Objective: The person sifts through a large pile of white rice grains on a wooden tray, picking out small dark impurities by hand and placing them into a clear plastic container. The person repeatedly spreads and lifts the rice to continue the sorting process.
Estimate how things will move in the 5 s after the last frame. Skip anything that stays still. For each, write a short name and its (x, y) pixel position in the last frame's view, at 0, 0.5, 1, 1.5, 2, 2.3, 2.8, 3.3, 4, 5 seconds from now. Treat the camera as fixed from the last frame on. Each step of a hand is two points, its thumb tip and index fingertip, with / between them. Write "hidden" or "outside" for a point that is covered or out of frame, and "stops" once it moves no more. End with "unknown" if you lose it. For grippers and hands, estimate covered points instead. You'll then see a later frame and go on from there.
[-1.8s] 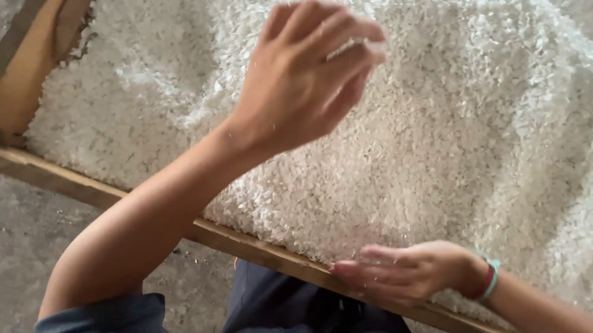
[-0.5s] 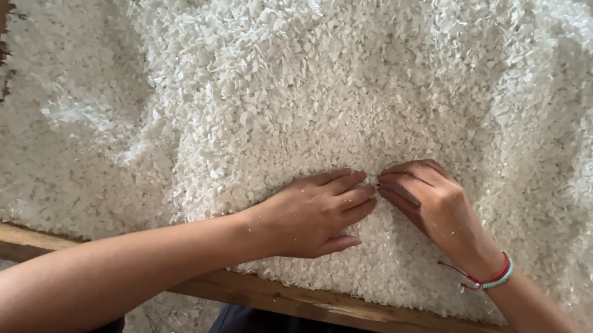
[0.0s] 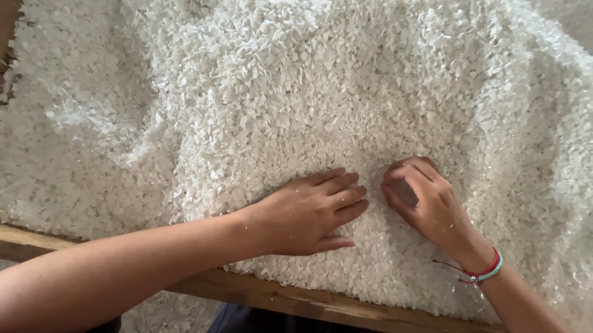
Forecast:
pile of white rice grains: (315, 120) (315, 120) (315, 120) (315, 120) (325, 105) (277, 89) (319, 97) (284, 85) (298, 92) (174, 98)
left hand: (356, 246)/(366, 204) (353, 242)/(392, 199) (349, 231)/(381, 193) (333, 155)/(354, 125) (311, 109)/(314, 100) (220, 140)/(223, 128) (130, 146)/(139, 133) (76, 70)/(96, 75) (48, 81)/(71, 86) (178, 218)/(214, 202)
right hand: (384, 189)/(386, 184) (435, 203)/(441, 208) outside outside (303, 290)/(269, 264) (206, 230)/(169, 225) (301, 48)/(286, 31) (331, 181)/(263, 171) (293, 67)/(283, 66) (265, 231)/(247, 177)

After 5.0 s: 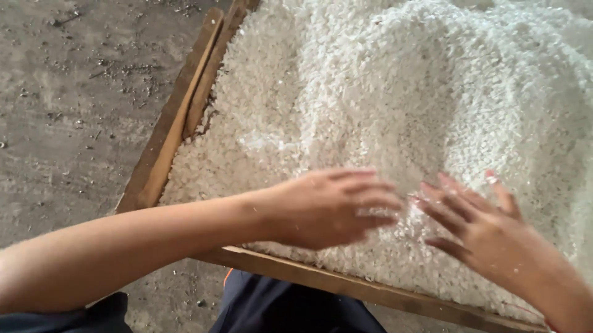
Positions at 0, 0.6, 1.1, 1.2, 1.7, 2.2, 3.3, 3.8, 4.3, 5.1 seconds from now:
pile of white rice grains: (426, 130) (440, 130) (425, 130) (421, 129) (409, 135) (398, 141) (411, 123) stops
left hand: (373, 231)/(402, 218) (415, 164)/(437, 157) (379, 146)/(403, 141) (369, 169)/(404, 159) (367, 211)/(391, 181) (363, 209)/(381, 178) (401, 162)/(399, 157) (400, 162)/(400, 158) (392, 185)/(391, 179) (383, 185)/(392, 175)
right hand: (427, 247)/(413, 198) (428, 210)/(400, 202) (410, 216)/(395, 178) (414, 218)/(393, 180) (422, 177)/(414, 166) (400, 163)/(404, 167) (396, 201)/(389, 189) (389, 191)/(379, 195) (396, 192)/(383, 183) (393, 191)/(380, 185)

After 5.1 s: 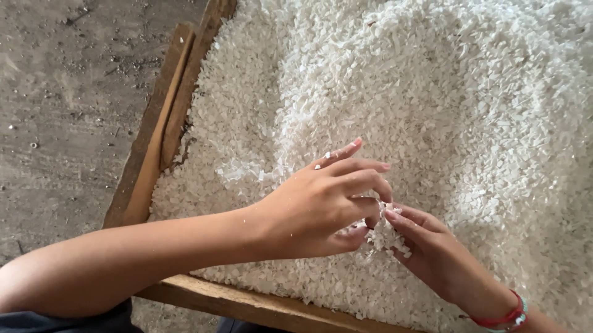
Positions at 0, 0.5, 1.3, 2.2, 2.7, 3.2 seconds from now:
small dark impurity: hidden (386, 243) outside hidden hidden hidden
left hand: (368, 232)/(380, 219) (391, 242)/(385, 241) outside outside (509, 187)/(520, 148) (265, 143)/(265, 112)
right hand: (390, 218)/(377, 208) (473, 245)/(466, 223) outside outside outside outside/(502, 318)

